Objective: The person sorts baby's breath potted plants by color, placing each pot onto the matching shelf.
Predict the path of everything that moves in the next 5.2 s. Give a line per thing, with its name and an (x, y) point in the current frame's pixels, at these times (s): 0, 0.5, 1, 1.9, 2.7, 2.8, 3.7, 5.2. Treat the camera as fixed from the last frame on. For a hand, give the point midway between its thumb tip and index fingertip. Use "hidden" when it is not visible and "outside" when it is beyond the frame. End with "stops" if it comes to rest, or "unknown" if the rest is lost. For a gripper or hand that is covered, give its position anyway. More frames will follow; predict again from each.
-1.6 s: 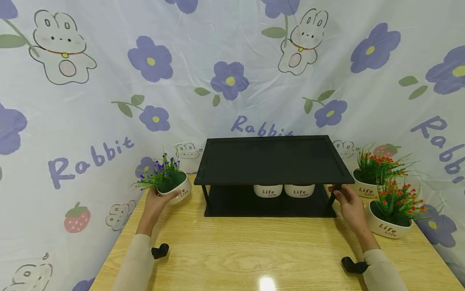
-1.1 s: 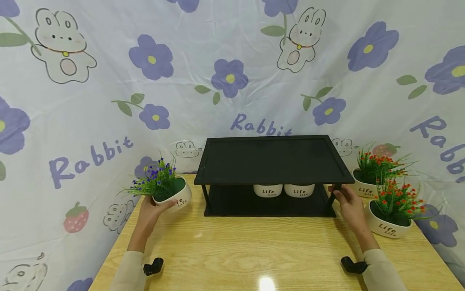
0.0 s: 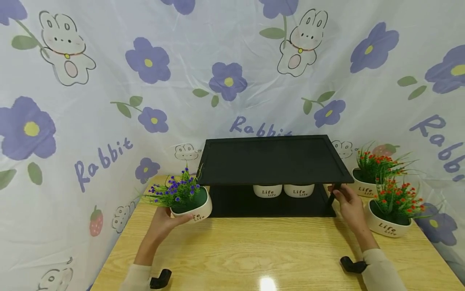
white pot with purple flowers: (187, 200) (208, 208) (228, 212) (236, 208) (237, 197) (235, 196) (236, 192) (236, 191)
left hand: (182, 200) (202, 207) (222, 211) (230, 209) (226, 194) (225, 191) (227, 184) (213, 196)

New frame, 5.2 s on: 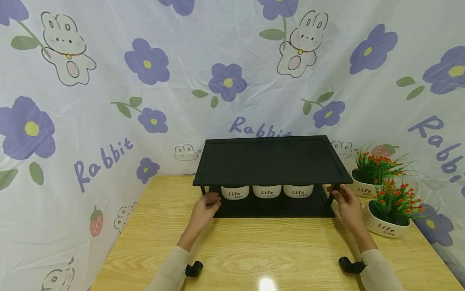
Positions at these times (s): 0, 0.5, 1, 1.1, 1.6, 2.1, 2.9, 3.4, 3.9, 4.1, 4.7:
left hand: (213, 196) (198, 190) (202, 189) stops
right hand: (323, 187) (324, 187) (324, 187) (324, 187) (332, 193) (345, 205) (393, 227) (400, 221) (382, 210) (376, 211) (378, 207)

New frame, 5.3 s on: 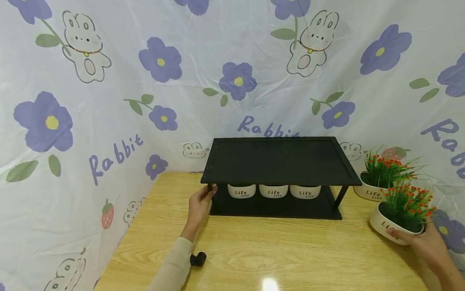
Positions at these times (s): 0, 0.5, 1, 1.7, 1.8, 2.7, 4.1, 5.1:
white pot with orange flowers: (401, 216) (411, 205) (415, 186) (398, 155) (392, 150) (287, 133) (241, 140) (242, 140)
right hand: (392, 210) (404, 205) (412, 189) (392, 159) (385, 154) (283, 134) (241, 143) (288, 136)

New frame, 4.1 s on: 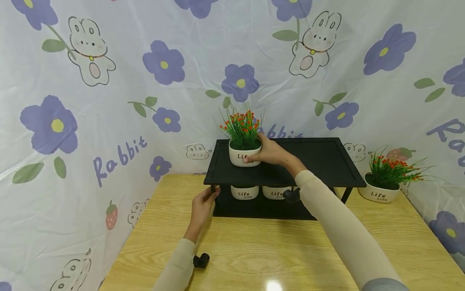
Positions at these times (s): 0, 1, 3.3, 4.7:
right hand: (243, 145) (291, 137) (379, 181) (374, 181)

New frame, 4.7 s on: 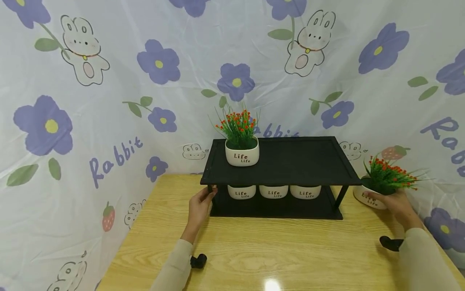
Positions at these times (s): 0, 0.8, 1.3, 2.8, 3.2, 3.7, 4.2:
white pot with orange flowers: (379, 185) (390, 163) (390, 146) (317, 129) (305, 136) (303, 140) hidden
right hand: (370, 179) (388, 162) (386, 143) (309, 124) (296, 132) (295, 137) unknown

